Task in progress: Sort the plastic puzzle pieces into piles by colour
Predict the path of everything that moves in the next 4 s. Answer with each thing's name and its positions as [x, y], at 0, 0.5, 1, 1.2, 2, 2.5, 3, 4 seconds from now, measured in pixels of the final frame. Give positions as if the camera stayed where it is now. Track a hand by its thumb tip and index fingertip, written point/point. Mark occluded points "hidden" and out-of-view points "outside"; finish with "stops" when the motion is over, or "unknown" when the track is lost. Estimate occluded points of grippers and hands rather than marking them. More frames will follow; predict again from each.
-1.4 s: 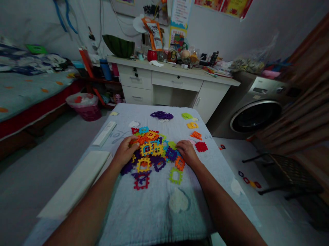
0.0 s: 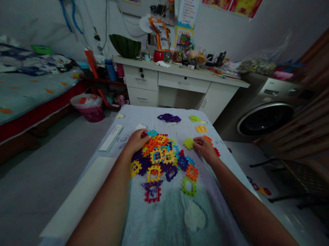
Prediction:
heap of mixed-colour puzzle pieces: [161, 159] [161, 159] [161, 159] [161, 159] [159, 155] [156, 152] [160, 150] [162, 148]
solid lime green piece: [189, 143] [192, 120] stops
left hand: [150, 137]/[149, 132] [150, 137]/[149, 132] [150, 137]/[150, 133] [150, 137]/[150, 132] [151, 137]/[150, 133] [151, 136]/[151, 133] [147, 129]/[149, 131] [139, 124]/[145, 127]
right hand: [193, 143]/[194, 141] [194, 120]/[195, 119] [196, 120]/[196, 118] [193, 127]/[193, 125] [176, 180]/[180, 152] [176, 149]/[173, 138] [147, 188]/[141, 168] [139, 168]/[137, 158]

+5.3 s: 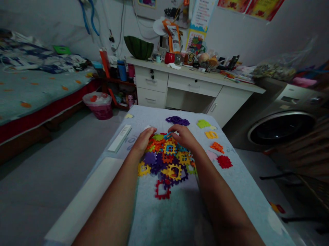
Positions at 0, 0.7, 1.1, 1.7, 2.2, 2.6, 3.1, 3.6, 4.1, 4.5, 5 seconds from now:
yellow frame piece: [170, 148] [170, 148] [170, 157] [212, 124] [212, 132] stops
purple frame piece: hidden hidden hidden hidden hidden hidden [179, 139] [179, 138] [185, 131] [185, 125] [185, 125]
blue window piece: [169, 136] [164, 152] [160, 167] stops
left hand: [154, 128]/[157, 130] [156, 130]/[159, 131] [157, 131]/[159, 132] [160, 133]/[160, 132] stops
right hand: [172, 134]/[166, 134] [172, 153]/[169, 145] [172, 155]/[172, 153] [214, 125]/[217, 123] [217, 133]/[214, 132] [218, 135]/[216, 132] [190, 135]/[187, 135] [183, 139]/[180, 137] [190, 133]/[191, 131] [189, 127]/[192, 127] [190, 130]/[188, 127]

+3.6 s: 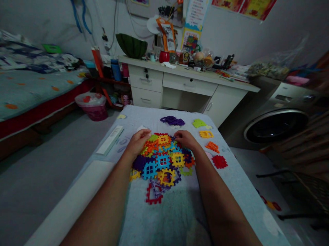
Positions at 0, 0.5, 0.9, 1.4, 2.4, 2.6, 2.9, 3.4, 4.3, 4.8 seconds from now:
purple frame piece: [173, 139] [178, 131] [179, 125] stops
solid lime green piece: [153, 138] [153, 138] [153, 138] [153, 138] [153, 138] [153, 138] [153, 138] [156, 140] [204, 120] [204, 122]
right hand: [177, 140]/[174, 137] [184, 133]/[186, 131] [183, 127]/[186, 127] [184, 130]/[183, 127] [170, 141]/[165, 141] [169, 141]/[164, 139] [166, 138]/[161, 137] [164, 140]/[159, 140] [206, 121]/[208, 121] unknown

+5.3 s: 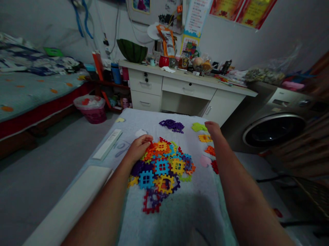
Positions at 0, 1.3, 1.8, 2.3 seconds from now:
small red puzzle piece: [168, 141] [170, 136] [209, 151] [219, 165]

